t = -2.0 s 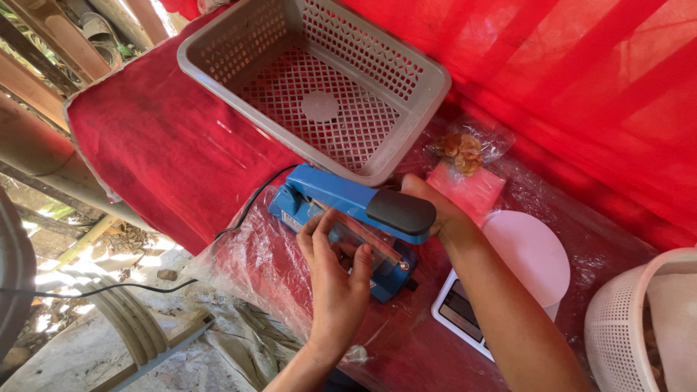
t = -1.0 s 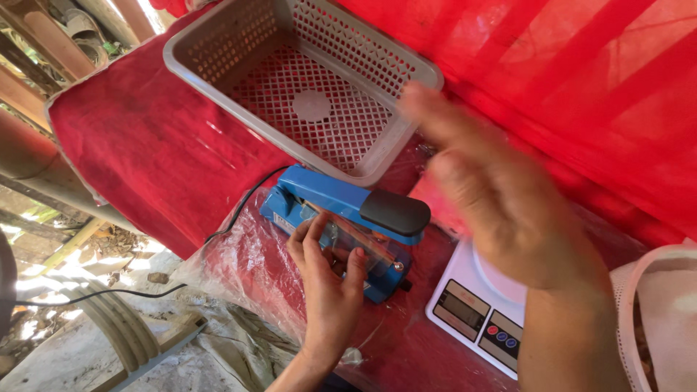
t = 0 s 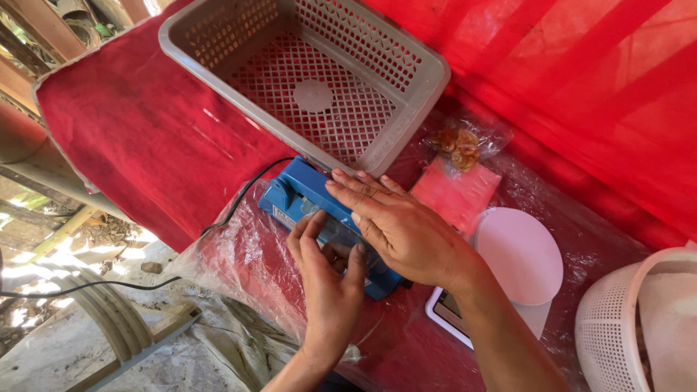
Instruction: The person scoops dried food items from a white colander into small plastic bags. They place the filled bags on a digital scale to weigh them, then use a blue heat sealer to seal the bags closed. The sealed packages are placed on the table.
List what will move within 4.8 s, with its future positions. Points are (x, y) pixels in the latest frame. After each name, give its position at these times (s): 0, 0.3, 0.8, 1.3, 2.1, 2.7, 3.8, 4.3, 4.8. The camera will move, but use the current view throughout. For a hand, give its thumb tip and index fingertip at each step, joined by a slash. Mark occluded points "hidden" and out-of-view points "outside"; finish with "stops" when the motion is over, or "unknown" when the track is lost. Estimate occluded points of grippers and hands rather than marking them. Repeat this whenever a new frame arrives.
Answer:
small clear bag of dried food: (351, 237) (347, 237) (347, 237) (347, 238) (347, 238) (346, 237) (366, 236) (414, 248) (459, 250)
left hand: (361, 249)/(322, 214) (361, 249)/(323, 213) (360, 248)/(319, 212) (360, 247)/(320, 212) (361, 248)/(320, 210) (358, 247)/(318, 208) (363, 254)/(323, 218) (406, 277)/(373, 230) (446, 287)/(413, 237)
right hand: (359, 220)/(332, 183) (356, 221)/(332, 184) (356, 222)/(331, 187) (355, 221)/(330, 188) (356, 221)/(332, 187) (354, 220)/(330, 184) (387, 198)/(377, 202) (441, 213)/(414, 206) (476, 246)/(453, 218)

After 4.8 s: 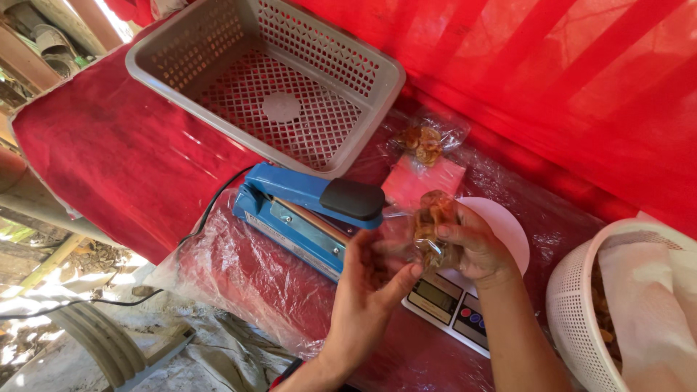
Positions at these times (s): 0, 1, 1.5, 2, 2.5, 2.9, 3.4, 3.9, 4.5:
small clear bag of dried food: (427, 234) (456, 239) (489, 233) (480, 237) (470, 241) (472, 240) (467, 236) (457, 232) (445, 229)
left hand: (415, 269)/(383, 226) (454, 262)/(452, 240) (481, 264)/(475, 231) (466, 244)/(468, 235) (462, 235)/(464, 230) (466, 239)/(463, 227) (452, 231)/(453, 224) (439, 226)/(441, 223) (425, 217)/(427, 213)
right hand: (442, 229)/(423, 207) (483, 238)/(476, 217) (501, 267)/(490, 232) (494, 245)/(479, 233) (495, 241)/(479, 233) (533, 233)/(509, 221) (555, 212)/(529, 212) (525, 213)/(512, 215) (493, 231)/(485, 219)

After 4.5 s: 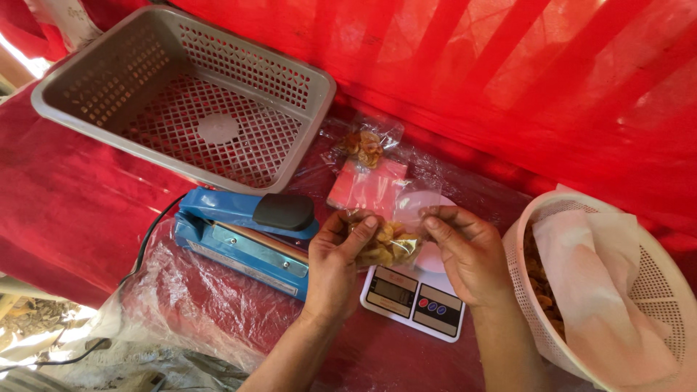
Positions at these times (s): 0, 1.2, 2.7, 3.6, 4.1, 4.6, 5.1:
small clear bag of dried food: (390, 229) (389, 226) (285, 243) (284, 242) (278, 241) stops
left hand: (368, 220)/(370, 216) (363, 223)/(368, 221) (265, 259)/(241, 230) (276, 259)/(251, 241) (274, 258)/(234, 234) (270, 260)/(232, 230) (270, 258)/(240, 227)
right hand: (434, 224)/(426, 214) (408, 234)/(398, 223) (288, 196)/(278, 199) (291, 199)/(284, 211) (286, 200)/(283, 214) (290, 207)/(289, 221) (283, 207)/(276, 215)

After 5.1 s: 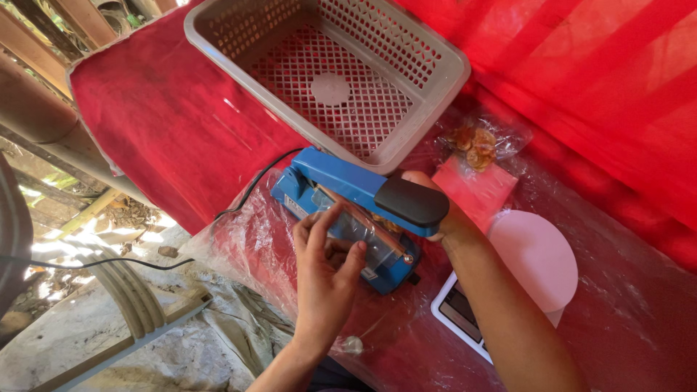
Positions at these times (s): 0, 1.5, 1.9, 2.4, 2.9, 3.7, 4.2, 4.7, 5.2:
right hand: (385, 193)/(372, 198) (384, 213)/(346, 179) (382, 219)/(348, 186) (383, 221)/(350, 189) stops

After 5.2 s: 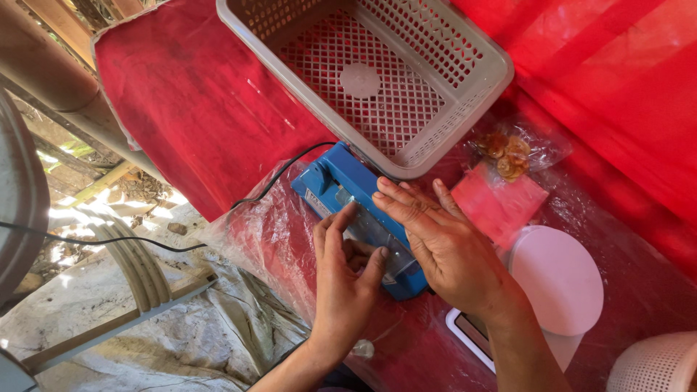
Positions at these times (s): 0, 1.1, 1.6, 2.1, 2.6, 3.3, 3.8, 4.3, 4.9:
small clear bag of dried food: (380, 235) (380, 235) (387, 235) (396, 238) (531, 208) (599, 264) (596, 272) (606, 262) (598, 267)
left hand: (386, 252)/(354, 204) (384, 253)/(354, 205) (382, 250)/(352, 204) (391, 259)/(365, 210) (482, 285)/(460, 233) (573, 245)/(575, 245) (587, 250)/(590, 258) (581, 278)/(578, 258) (568, 271)/(573, 241)
right hand: (411, 231)/(380, 198) (410, 226)/(379, 188) (437, 192)/(424, 179) (433, 204)/(407, 203) (554, 223)/(537, 206) (652, 297)/(649, 272) (658, 290)/(660, 285) (606, 288)/(617, 271) (570, 288)/(575, 262)

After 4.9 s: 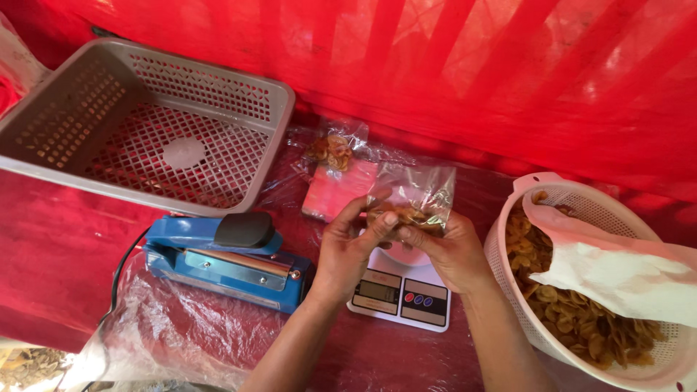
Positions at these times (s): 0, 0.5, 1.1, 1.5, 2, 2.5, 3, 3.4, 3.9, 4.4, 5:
small clear bag of dried food: (411, 206) (403, 223) (400, 222) (402, 245) (343, 254) (260, 260) (259, 266) (260, 266) (252, 267) (249, 268) (246, 271)
left hand: (388, 221)/(387, 196) (391, 216)/(396, 209) (380, 213)/(396, 213) (375, 246)/(364, 219) (323, 285)/(308, 250) (264, 286)/(217, 263) (252, 283)/(205, 262) stops
right hand: (404, 231)/(401, 209) (414, 219)/(405, 211) (416, 220)/(407, 211) (415, 233)/(410, 220) (350, 233)/(341, 211) (269, 224)/(261, 214) (262, 217)/(252, 215) (261, 218)/(252, 218) (277, 203)/(277, 194) (167, 240)/(147, 208) (232, 247)/(199, 222)

